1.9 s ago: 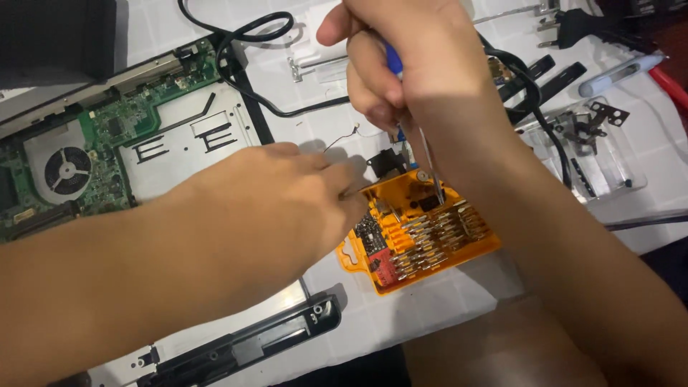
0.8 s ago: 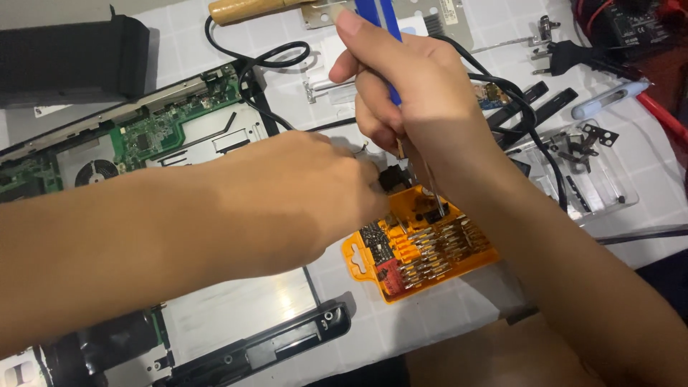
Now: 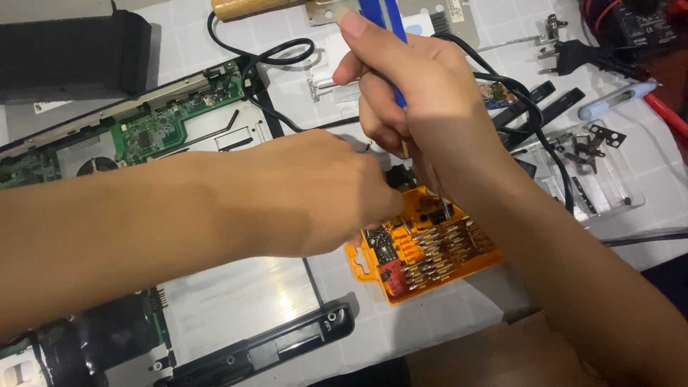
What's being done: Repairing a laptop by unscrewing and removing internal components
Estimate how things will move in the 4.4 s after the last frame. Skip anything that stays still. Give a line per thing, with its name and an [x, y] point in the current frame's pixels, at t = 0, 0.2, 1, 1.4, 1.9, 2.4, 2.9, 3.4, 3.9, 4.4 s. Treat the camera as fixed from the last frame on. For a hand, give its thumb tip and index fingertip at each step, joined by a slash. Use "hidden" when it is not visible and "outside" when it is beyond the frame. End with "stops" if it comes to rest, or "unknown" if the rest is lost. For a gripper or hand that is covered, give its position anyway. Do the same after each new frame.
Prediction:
blue and grey screwdriver: [399, 95] [400, 94] [399, 96] [385, 95] [184, 251] outside [63, 374] [74, 371] [70, 371] [111, 312]
left hand: [345, 215]/[345, 221] [346, 219]/[349, 218] [357, 223]/[355, 221] [186, 289]/[186, 280] outside outside outside outside outside outside
right hand: [353, 17]/[346, 87] [353, 17]/[345, 85] [357, 13]/[346, 85] [369, 19]/[379, 125] [335, 170]/[374, 209] outside outside outside outside [63, 243]/[99, 313]

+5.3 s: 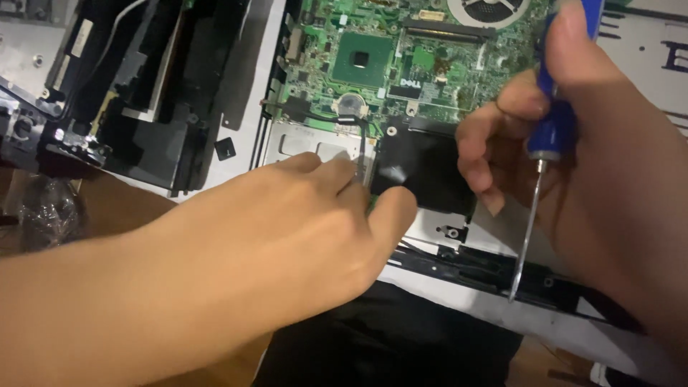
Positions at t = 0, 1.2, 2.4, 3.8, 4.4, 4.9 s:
blue and grey screwdriver: [553, 131] [493, 107] [301, 97] [289, 166] [245, 222] [278, 170]
left hand: [324, 211]/[352, 225] [283, 231]/[327, 212] [331, 203]/[316, 171] unknown
right hand: [563, 12]/[538, 117] [484, 81]/[462, 126] [254, 168]/[253, 116] [243, 235]/[285, 150] [255, 256]/[281, 242] [275, 217]/[320, 154]

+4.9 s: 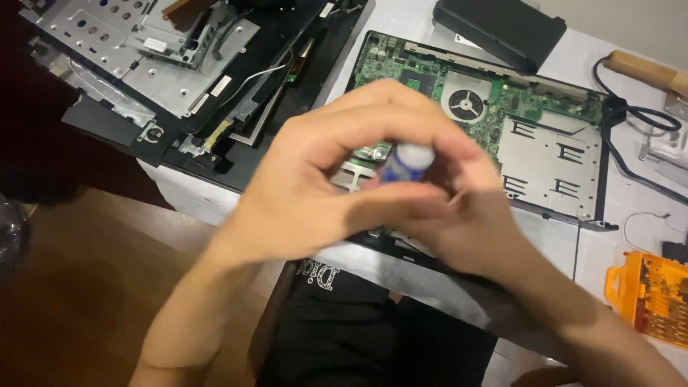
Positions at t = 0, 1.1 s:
left hand: [440, 186]/[458, 154] [424, 200]/[478, 235]
right hand: [369, 206]/[396, 175] [347, 217]/[378, 207]

